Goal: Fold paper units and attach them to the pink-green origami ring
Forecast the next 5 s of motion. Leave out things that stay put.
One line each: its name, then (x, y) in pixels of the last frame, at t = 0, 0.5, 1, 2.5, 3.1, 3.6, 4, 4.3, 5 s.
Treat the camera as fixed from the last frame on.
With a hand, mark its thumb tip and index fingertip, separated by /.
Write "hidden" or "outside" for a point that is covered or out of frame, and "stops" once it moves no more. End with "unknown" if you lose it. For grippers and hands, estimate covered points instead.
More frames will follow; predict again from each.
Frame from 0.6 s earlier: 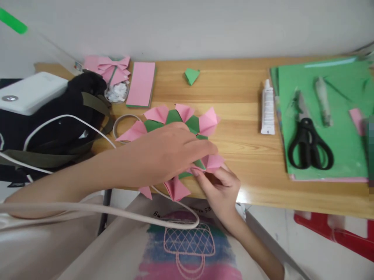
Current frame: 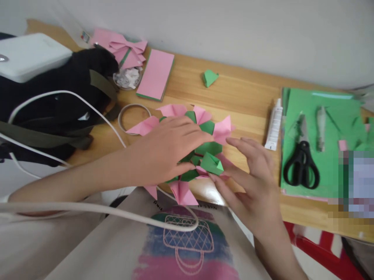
pink-green origami ring: (182, 152) (186, 156) (189, 156) hidden hidden hidden (206, 217) (206, 166) (204, 165)
left hand: (200, 165)/(211, 151) (204, 173)/(199, 178) (198, 180)/(202, 185) unknown
right hand: (217, 172)/(217, 168) (223, 186)/(223, 192) (219, 191)/(217, 194) unknown

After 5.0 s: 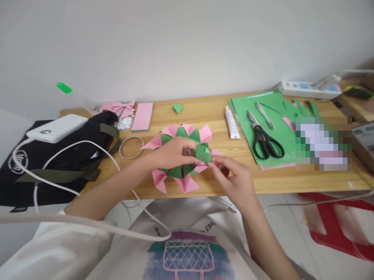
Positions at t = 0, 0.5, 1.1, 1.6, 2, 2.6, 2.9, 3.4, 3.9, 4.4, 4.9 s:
pink-green origami ring: (182, 156) (180, 158) (178, 157) (178, 157) (178, 157) (179, 156) (178, 156) (178, 156) (189, 146) (185, 145) (182, 143)
left hand: (203, 163)/(201, 162) (199, 162)/(198, 161) (195, 156)/(193, 159) (189, 150)/(181, 156) (191, 148)/(186, 154) (192, 147)/(194, 146) (192, 147)/(193, 145) (192, 145)/(195, 143) (195, 144)/(203, 147) (182, 139)/(193, 136) (192, 174)/(189, 169)
right hand: (211, 165)/(208, 163) (207, 163)/(209, 169) (203, 158)/(206, 162) (220, 156)/(216, 159) (205, 151)/(205, 149) (197, 152)/(202, 155) (196, 151)/(199, 153) (198, 148)/(205, 154) (202, 149)/(210, 154) (216, 150)/(214, 148) (222, 164)/(221, 165)

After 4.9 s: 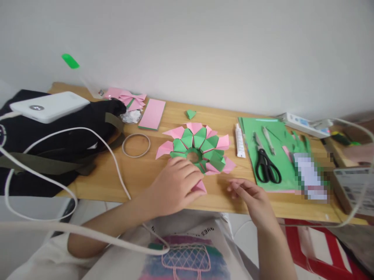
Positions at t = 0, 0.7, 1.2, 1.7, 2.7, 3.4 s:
pink-green origami ring: (195, 153) (195, 150) (192, 144) stops
left hand: (206, 190)/(201, 183) (202, 179)/(206, 180) (193, 171)/(195, 166) (193, 172)/(195, 170) (192, 173)/(193, 172) (187, 175)/(186, 178)
right hand: (231, 183)/(228, 182) (234, 173)/(206, 176) (315, 197)/(324, 200) (301, 193)/(316, 194) (303, 181)/(318, 176) (299, 180)/(319, 177)

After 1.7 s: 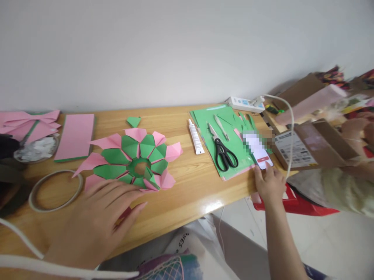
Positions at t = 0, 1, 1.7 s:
left hand: (141, 203)/(146, 195) (138, 205)/(144, 199) (134, 209)/(138, 208)
right hand: (255, 167)/(266, 163) (254, 156)/(264, 148) (251, 156)/(264, 148)

